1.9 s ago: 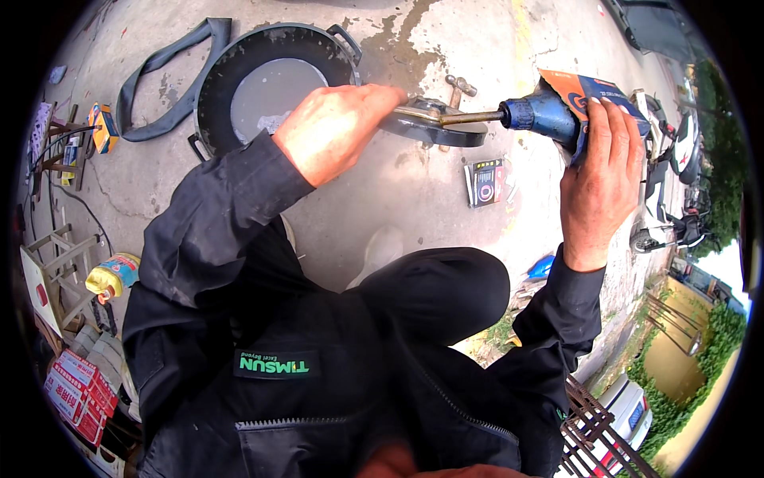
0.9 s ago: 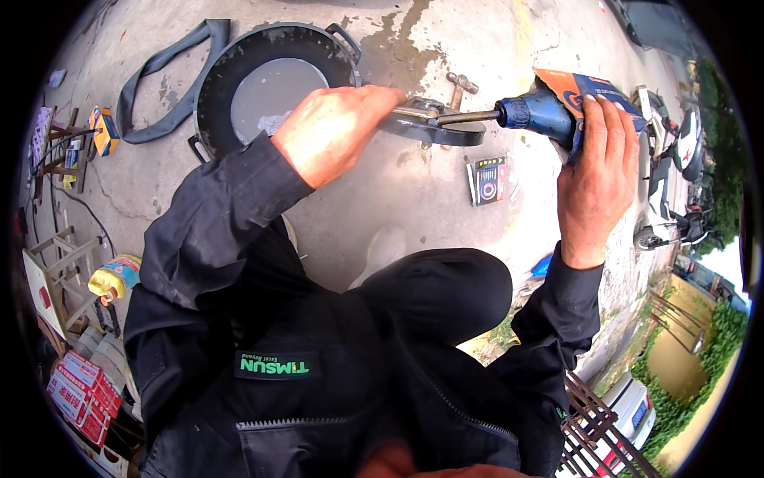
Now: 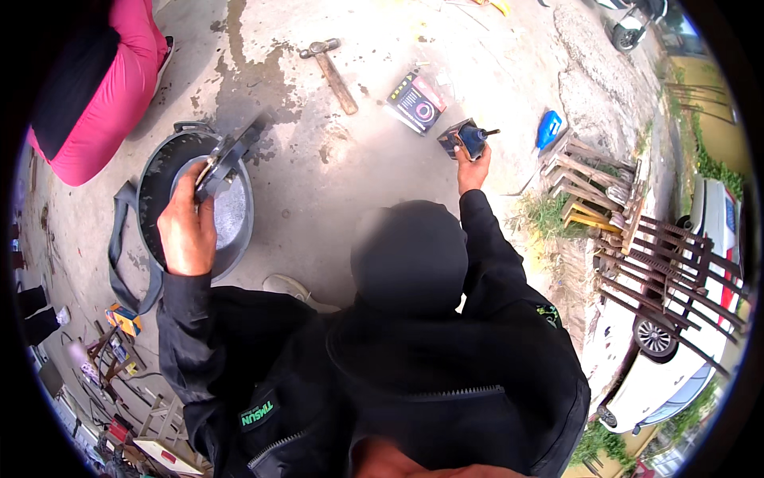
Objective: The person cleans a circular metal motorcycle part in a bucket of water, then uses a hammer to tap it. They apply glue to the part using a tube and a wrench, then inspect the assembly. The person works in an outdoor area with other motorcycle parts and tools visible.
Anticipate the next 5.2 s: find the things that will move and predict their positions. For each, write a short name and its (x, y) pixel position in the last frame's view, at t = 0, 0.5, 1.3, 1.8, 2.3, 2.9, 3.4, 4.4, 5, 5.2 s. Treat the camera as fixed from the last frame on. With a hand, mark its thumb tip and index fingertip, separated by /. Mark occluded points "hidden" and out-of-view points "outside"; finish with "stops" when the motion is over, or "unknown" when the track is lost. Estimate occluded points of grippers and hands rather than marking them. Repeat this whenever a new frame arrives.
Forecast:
round metal drum brake plate with lever: (227, 158) (260, 69) (205, 93) (187, 92) (183, 79) (158, 102) (186, 100) (143, 101) (140, 96) (157, 94)
left hand: (206, 194)/(202, 163) (242, 114)/(229, 89) (188, 86)/(196, 133) (182, 123)/(210, 126) (163, 113)/(176, 98) (133, 121)/(153, 130) (148, 109)/(165, 117) (118, 124)/(138, 118) (120, 118)/(140, 111) (114, 117)/(132, 112)
right hand: (456, 148)/(478, 139) (449, 155)/(444, 140) (241, 108)/(264, 102) (198, 116)/(205, 145) (253, 18)/(264, 45) (247, 48)/(242, 65) (247, 18)/(245, 34) (205, 65)/(212, 72) (210, 64)/(217, 66) (225, 51)/(224, 55)

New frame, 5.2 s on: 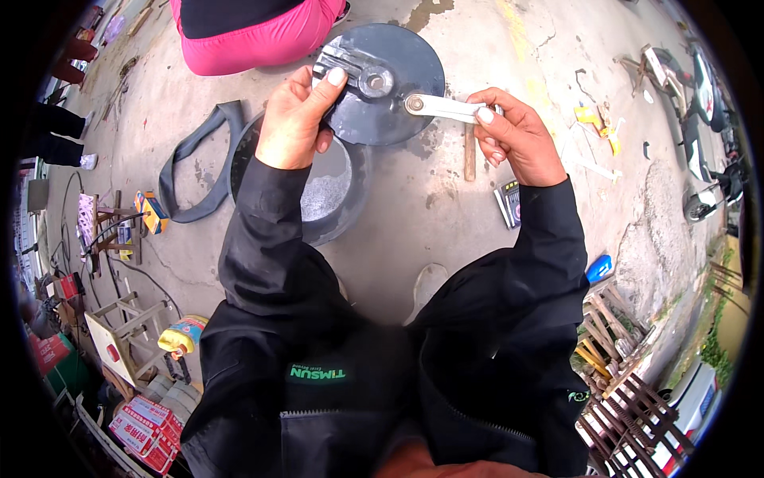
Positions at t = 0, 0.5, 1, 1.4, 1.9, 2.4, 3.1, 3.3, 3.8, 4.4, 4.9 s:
round metal drum brake plate with lever: (381, 85) (366, 76) (375, 86) (382, 87) (384, 106) (380, 83) (383, 86) (389, 89) (352, 66) (220, 275) (232, 274)
left hand: (324, 66)/(337, 74) (322, 69)/(334, 77) (337, 75)/(347, 81) (338, 72)/(349, 85) (342, 75)/(350, 86) (344, 73)/(353, 89) (344, 78)/(361, 88) (345, 70)/(362, 84) (317, 67)/(325, 78) (239, 279)/(236, 274) (125, 204)/(164, 168)
right hand: (464, 105)/(453, 100) (418, 123)/(415, 125) (445, 129)/(441, 137) (414, 134)/(412, 137) (461, 133)/(450, 140) (450, 133)/(442, 142) (470, 101)/(466, 108) (488, 84)/(483, 87) (479, 74)/(463, 65) (358, 99)/(360, 99) (326, 107)/(296, 130)

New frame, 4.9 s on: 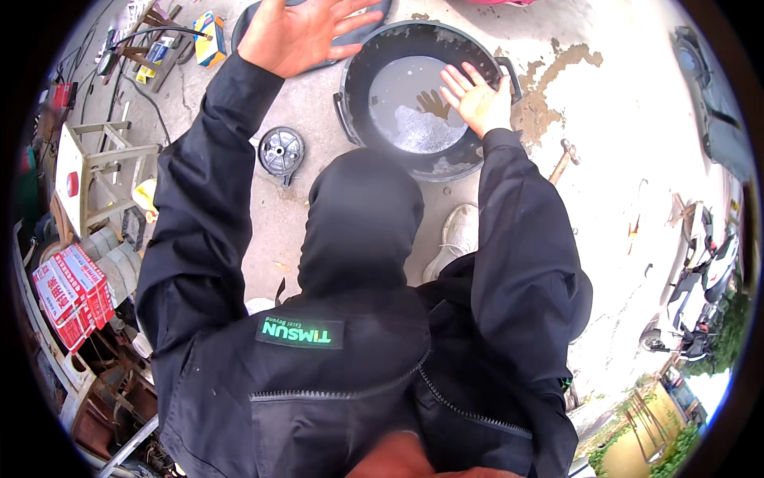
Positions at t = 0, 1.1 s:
left hand: outside (401, 80)/(417, 98)
right hand: (503, 70)/(456, 63) (425, 87)/(416, 97)

